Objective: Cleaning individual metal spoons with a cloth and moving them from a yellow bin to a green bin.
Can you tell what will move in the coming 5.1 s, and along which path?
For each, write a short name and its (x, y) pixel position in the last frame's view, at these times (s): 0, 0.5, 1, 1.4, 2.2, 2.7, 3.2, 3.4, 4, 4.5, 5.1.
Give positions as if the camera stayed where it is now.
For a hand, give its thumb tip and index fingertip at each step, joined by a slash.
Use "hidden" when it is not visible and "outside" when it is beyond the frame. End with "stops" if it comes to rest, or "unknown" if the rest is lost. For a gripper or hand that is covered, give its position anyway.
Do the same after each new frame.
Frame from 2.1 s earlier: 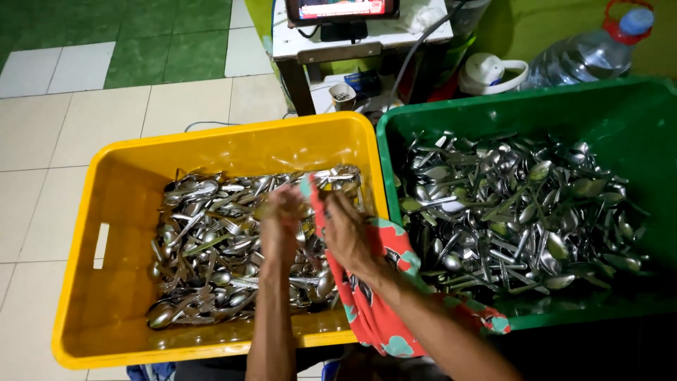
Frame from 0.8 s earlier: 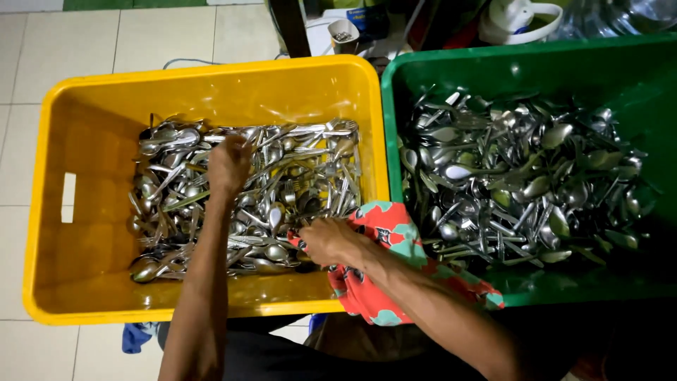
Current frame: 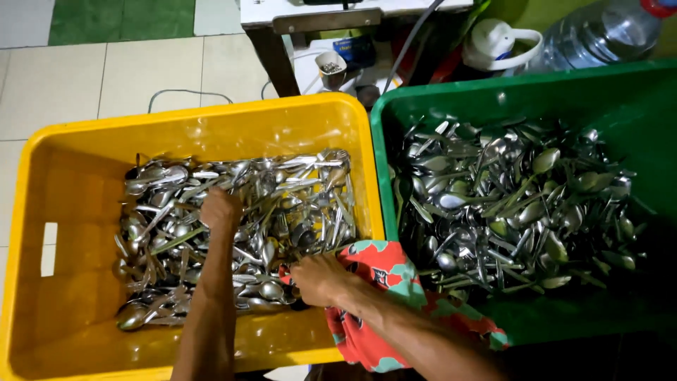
red floral cloth: (381, 305) (364, 302) (359, 288) (365, 294) (376, 302) (377, 299) (376, 294) (374, 294) (380, 298) (377, 294) (368, 282)
short metal soup spoon: (233, 190) (227, 203) (280, 215) (287, 197) (285, 213) (294, 206) (292, 203) (292, 206) (306, 186) (309, 189) (305, 208)
left hand: (230, 187)/(220, 198) (222, 192)/(224, 200) (259, 207)/(272, 212) (268, 208)/(278, 209) (280, 215)/(284, 218) (277, 213)/(284, 220) (264, 216)/(275, 218) (267, 215)/(284, 214) (272, 209)/(297, 207) (287, 214)/(303, 225) (302, 236)/(300, 222)
right hand: (307, 287)/(309, 283) (300, 237)/(305, 227) (322, 206)/(329, 216) (314, 225)/(320, 222) (297, 219)/(291, 213) (318, 200)/(321, 194) (324, 191)/(328, 186) (325, 188)/(329, 181) (297, 219)/(293, 216) (323, 196)/(317, 187) (339, 170)/(337, 176)

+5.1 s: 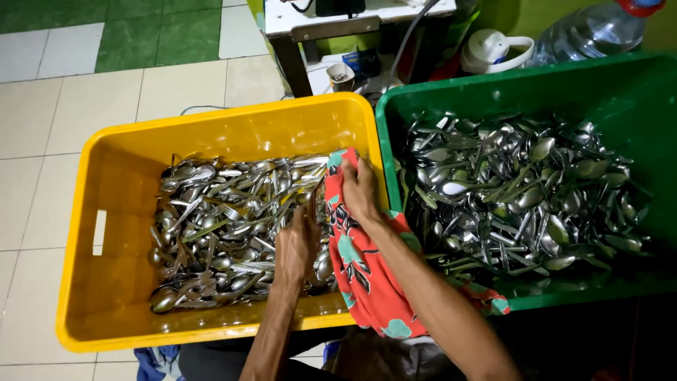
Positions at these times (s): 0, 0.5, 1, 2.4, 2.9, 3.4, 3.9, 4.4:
red floral cloth: (374, 267) (372, 266) (376, 273) (370, 271) (370, 280) (379, 280) (381, 273) (375, 269)
short metal soup spoon: (315, 197) (309, 204) (295, 190) (282, 207) (275, 194) (300, 184) (313, 192) (303, 193)
left hand: (312, 222)/(311, 210) (313, 220)/(321, 213) (295, 209)/(304, 211) (264, 208)/(275, 202) (262, 186)/(288, 180) (287, 188)/(313, 198) (310, 202)/(314, 215) (302, 198)/(309, 202)
right hand: (346, 162)/(345, 169) (330, 171)/(334, 181) (328, 176)/(335, 181) (318, 202)/(313, 202) (309, 218)/(310, 222) (305, 204)/(301, 195) (334, 186)/(332, 176) (331, 182)/(336, 169)

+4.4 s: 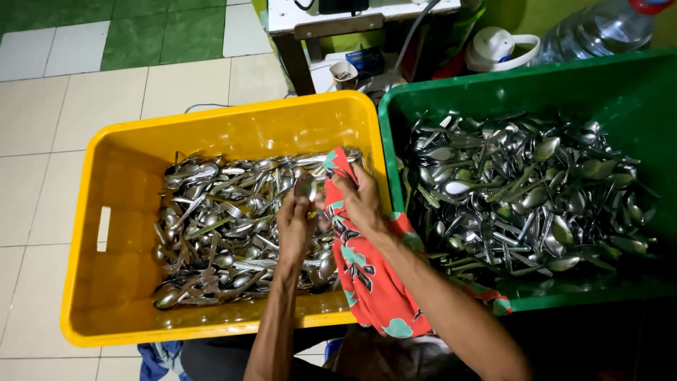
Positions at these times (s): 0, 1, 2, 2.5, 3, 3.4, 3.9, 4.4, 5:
red floral cloth: (377, 267) (386, 280) (389, 284) (390, 291) (384, 284) (388, 285) (377, 270) (388, 276) (387, 277)
short metal soup spoon: (304, 190) (258, 182) hidden hidden hidden hidden hidden hidden hidden
long-handled metal spoon: hidden hidden hidden hidden (244, 182) (312, 198) (298, 193) (305, 180) (309, 182)
left hand: (303, 196)/(310, 199) (235, 177)/(261, 162) (270, 198)/(266, 197) (273, 197)/(270, 194) (264, 186)/(261, 188) (332, 196)/(327, 198) (283, 207)/(291, 199) (293, 204)/(304, 215) (301, 204)/(305, 214)
right hand: (332, 180)/(337, 166) (318, 249)/(329, 254) (334, 248)/(334, 247) (327, 243)/(322, 235) (317, 225)/(327, 226) (335, 253)/(337, 257) (332, 182)/(335, 186) (318, 186)/(303, 174) (319, 187)/(307, 179)

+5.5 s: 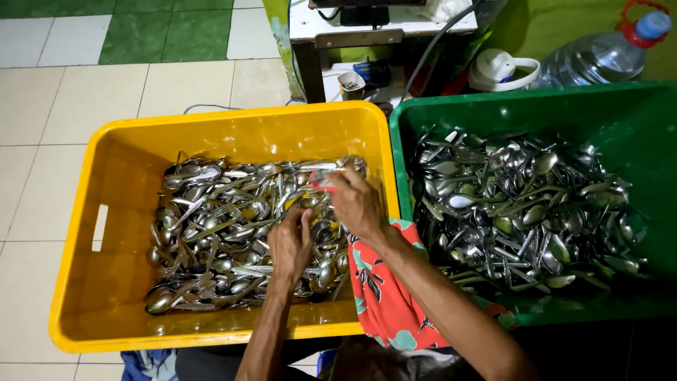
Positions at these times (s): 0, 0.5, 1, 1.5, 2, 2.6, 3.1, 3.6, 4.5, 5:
red floral cloth: (394, 286) (393, 288) (390, 285) (382, 276) (371, 271) (373, 273) (375, 275) (383, 278) (379, 287) (381, 287)
long-handled metal spoon: (326, 190) (323, 188) (319, 183) (310, 170) (328, 172) (330, 178) (350, 175) (354, 177) (289, 203) (289, 201)
left hand: (308, 212)/(310, 221) (310, 218)/(319, 223) (305, 216)/(311, 224) (295, 211)/(304, 216) (307, 212)/(315, 219) (319, 215)/(324, 221) (338, 219)/(339, 223) (356, 237)/(342, 253) (275, 187)/(292, 178) (281, 199)/(300, 189)
right hand: (336, 185)/(326, 181) (326, 199)/(319, 195) (319, 208)/(304, 196) (351, 184)/(351, 168) (354, 174)/(348, 173) (346, 181)/(340, 174) (350, 174)/(358, 169) (356, 170)/(346, 175) (318, 224)/(318, 234) (314, 221)/(314, 234)

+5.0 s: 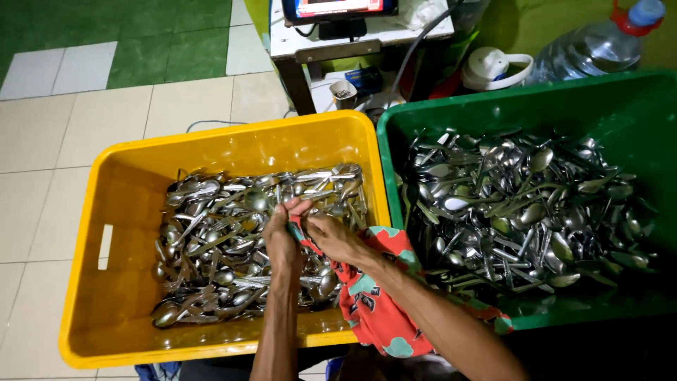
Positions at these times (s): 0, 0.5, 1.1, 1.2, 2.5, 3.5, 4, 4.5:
long-handled metal spoon: (286, 212) (276, 189) (314, 193) (318, 195) (325, 204) (311, 208) (304, 203) (285, 216)
left hand: (277, 210)/(295, 199) (272, 196)/(288, 193) (304, 211)/(323, 222) (310, 217)/(323, 240) (323, 225)/(330, 232) (312, 194)/(326, 181) (292, 194)/(309, 186) (257, 202)/(274, 194)
right hand: (312, 230)/(312, 243) (325, 207)/(326, 195) (323, 202)/(317, 197) (319, 202)/(315, 195) (324, 196)/(327, 198) (316, 217)/(320, 231) (314, 213)/(313, 217) (305, 241)/(306, 238)

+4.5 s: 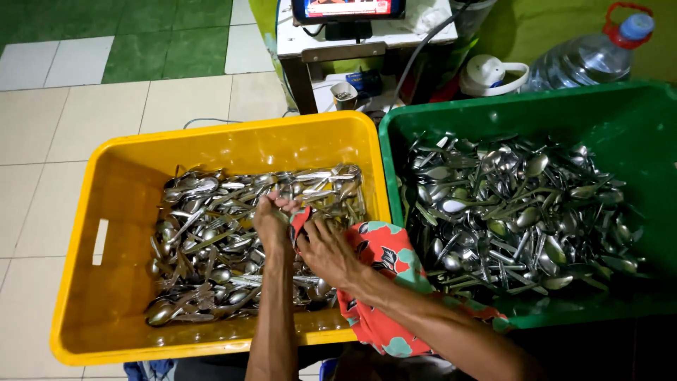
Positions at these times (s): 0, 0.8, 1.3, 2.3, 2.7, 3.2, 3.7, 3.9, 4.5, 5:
red floral cloth: (385, 292) (382, 269) (385, 275) (376, 293) stops
long-handled metal spoon: (286, 214) (322, 209) (309, 205) (286, 197) (292, 204) (284, 194) (302, 219) (300, 227) (294, 207) (288, 214)
left hand: (258, 199)/(275, 192) (339, 208)/(330, 197) (329, 214)/(335, 212) (280, 181)/(305, 182) (280, 183)/(289, 192) (280, 207)/(292, 207) (301, 239)/(306, 230) (303, 240)/(308, 230) (293, 221)/(296, 209) (286, 234)/(291, 226)
right hand: (305, 239)/(306, 237) (347, 172)/(345, 186) (352, 215)/(347, 196) (308, 223)/(300, 214) (318, 229)/(315, 219) (331, 210)/(323, 192) (326, 191)/(324, 184) (305, 220)/(301, 221) (309, 226)/(310, 213) (316, 237)/(308, 240)

